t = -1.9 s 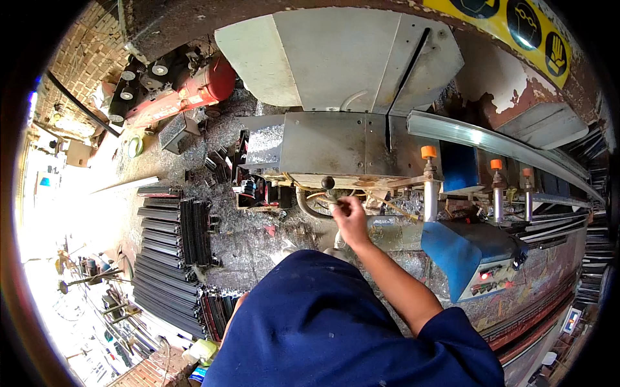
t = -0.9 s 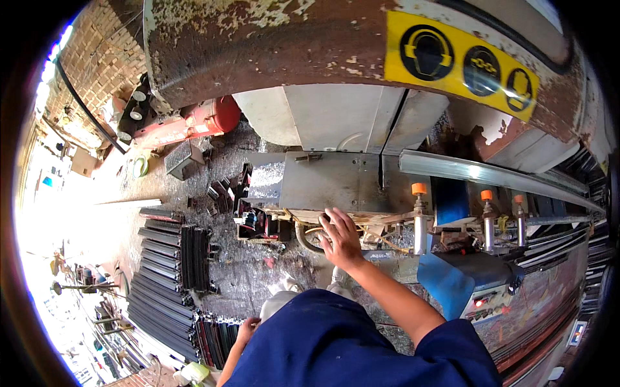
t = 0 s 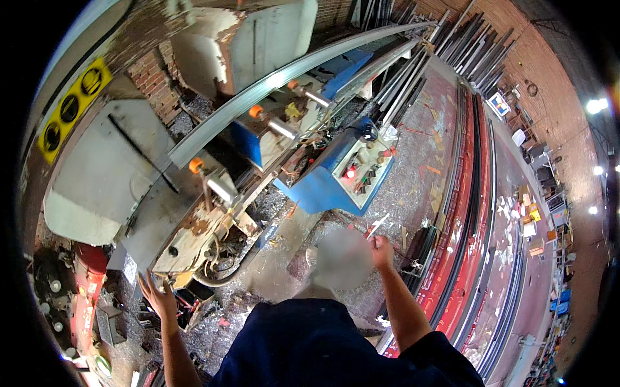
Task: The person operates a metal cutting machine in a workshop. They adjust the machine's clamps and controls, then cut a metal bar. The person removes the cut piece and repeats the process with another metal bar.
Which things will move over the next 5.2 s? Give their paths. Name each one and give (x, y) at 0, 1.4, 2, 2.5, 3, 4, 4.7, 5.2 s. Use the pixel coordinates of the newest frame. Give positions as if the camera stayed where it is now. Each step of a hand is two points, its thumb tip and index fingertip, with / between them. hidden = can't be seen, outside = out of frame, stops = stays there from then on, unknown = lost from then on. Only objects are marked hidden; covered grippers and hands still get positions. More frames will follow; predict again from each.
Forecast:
long metal wrench: hidden hidden hidden hidden hidden hidden (230, 224) (233, 245)
left hand: (161, 284)/(146, 271) (277, 315)/(266, 315) (281, 319)/(270, 318) (279, 315)/(268, 314) (282, 311)/(271, 311) (238, 264)/(231, 258) (230, 313)/(225, 311) (228, 269)/(221, 260)
right hand: (370, 240)/(372, 239) (376, 167)/(376, 173) (375, 171)/(377, 171) (376, 174)/(377, 170) (378, 169)/(380, 166) (265, 206)/(265, 205) (232, 221)/(235, 221) (240, 226)/(239, 234)

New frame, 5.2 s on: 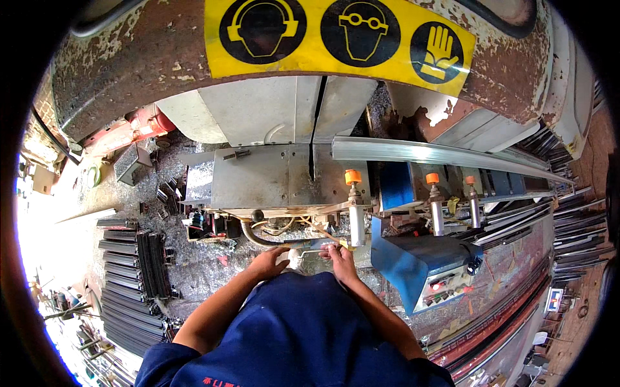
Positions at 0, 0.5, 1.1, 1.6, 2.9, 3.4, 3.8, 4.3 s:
long metal wrench: (310, 252) (301, 262) (294, 260) (298, 245) (308, 238) (306, 230) (306, 231) (299, 232)
left hand: (288, 264)/(287, 250) (287, 271)/(281, 269) (276, 271)/(269, 271) (279, 255)/(273, 256) (296, 236)/(284, 241) (290, 235)/(279, 237) (291, 238)/(277, 241) (287, 240)/(270, 245)
right hand: (331, 246)/(323, 248) (323, 253)/(313, 255) (326, 255)/(317, 256) (342, 248)/(335, 248) (361, 247)/(354, 247) (358, 227)/(351, 233) (363, 217)/(346, 221) (334, 223)/(338, 233)

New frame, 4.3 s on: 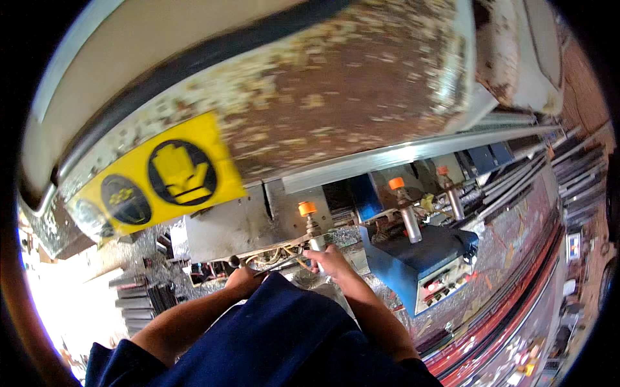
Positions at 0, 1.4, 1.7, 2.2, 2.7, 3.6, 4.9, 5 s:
long metal wrench: (278, 264) (286, 264) (283, 265) (287, 262) (283, 264) (272, 262) (249, 302) (273, 315)
left hand: (267, 275)/(255, 281) (277, 271)/(267, 276) (268, 268)/(261, 278) (274, 269)/(272, 274) (267, 270)/(260, 282) (262, 265)/(248, 283) (251, 304)/(242, 317) (271, 318)/(260, 324)
right hand: (304, 253)/(311, 261) (303, 254)/(305, 259) (304, 254)/(307, 260) (306, 254)/(309, 260) (301, 251)/(305, 257) (378, 298)/(373, 300) (395, 318)/(399, 313) (394, 318)/(397, 313)

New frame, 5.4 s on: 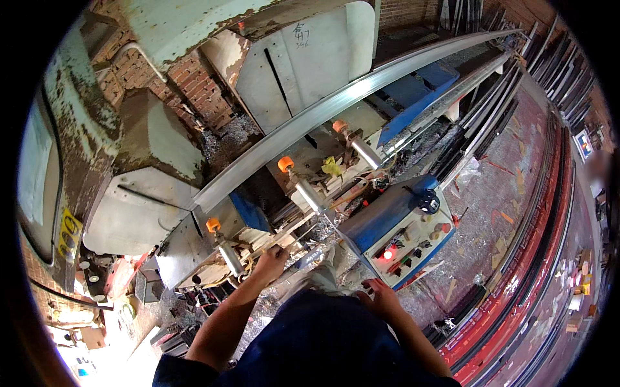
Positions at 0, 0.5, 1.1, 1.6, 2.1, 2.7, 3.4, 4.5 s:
long metal wrench: (298, 238) (300, 222) (299, 225) (300, 229) (301, 226) (303, 229) (302, 226) (306, 232)
left hand: (290, 249)/(282, 258) (294, 225)/(290, 242) (293, 227)/(290, 240) (291, 229)/(291, 241) (293, 228)/(292, 240) (294, 230)/(293, 243) (293, 232)/(294, 243) (307, 237)/(302, 243)
right hand: (360, 294)/(367, 284) (370, 271)/(377, 264) (337, 236)/(342, 228) (341, 237)/(346, 229) (349, 242)/(354, 233) (344, 237)/(349, 229) (338, 233)/(343, 226) (308, 213)/(319, 204)

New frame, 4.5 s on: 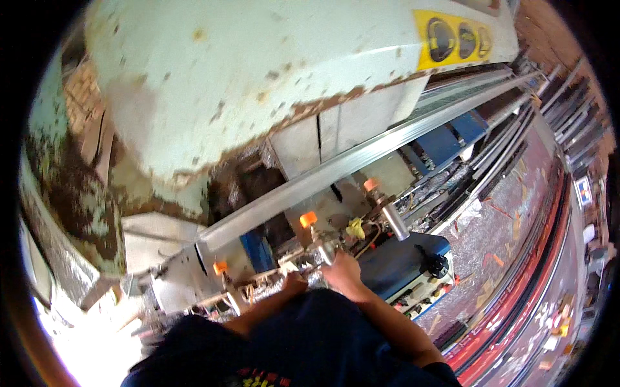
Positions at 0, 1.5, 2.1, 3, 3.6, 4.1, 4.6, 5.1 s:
long metal wrench: (310, 270) (320, 270) (318, 268) (308, 273) (300, 268) (304, 281) (345, 313) (446, 356)
left hand: (311, 277)/(304, 279) (318, 273)/(311, 279) (316, 274)/(308, 281) (303, 275)/(296, 293) (296, 273)/(289, 290) (293, 292)/(282, 295) (319, 323)/(316, 336) (432, 359)/(416, 370)
right hand: (322, 268)/(333, 257) (333, 263)/(341, 258) (331, 263)/(340, 256) (323, 253)/(333, 257) (321, 254)/(334, 251) (351, 287)/(362, 276) (375, 347)/(373, 342) (450, 376)/(459, 371)

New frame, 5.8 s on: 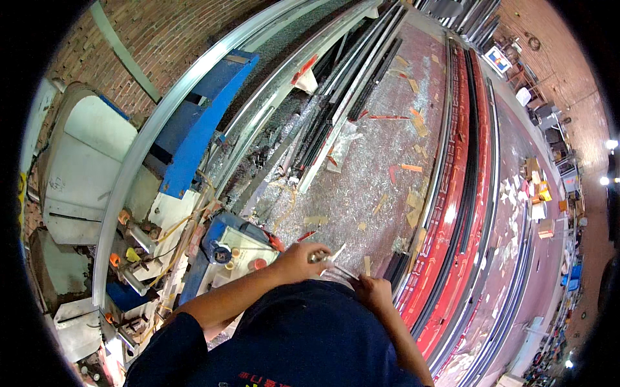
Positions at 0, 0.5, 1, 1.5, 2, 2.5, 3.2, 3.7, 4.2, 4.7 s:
long metal wrench: (342, 271) (320, 193) (282, 197) (221, 189) (188, 210) (186, 211) (186, 203) (189, 200) (182, 204) (166, 211)
left hand: (329, 267)/(327, 257) (285, 192)/(288, 202) (246, 213)/(259, 217) (204, 236)/(216, 236) (165, 257)/(171, 256) (172, 234)/(169, 233) (161, 229)/(165, 231) (161, 229)/(164, 230) (160, 227)/(165, 227) (159, 229)/(166, 224)
right hand: (351, 282)/(362, 284) (340, 198)/(345, 195) (299, 186)/(305, 180) (226, 178)/(238, 169) (188, 205)/(203, 198) (187, 203)/(201, 199) (185, 199)/(197, 192) (185, 199)/(200, 190) (179, 201)/(191, 188) (168, 204)/(172, 190)

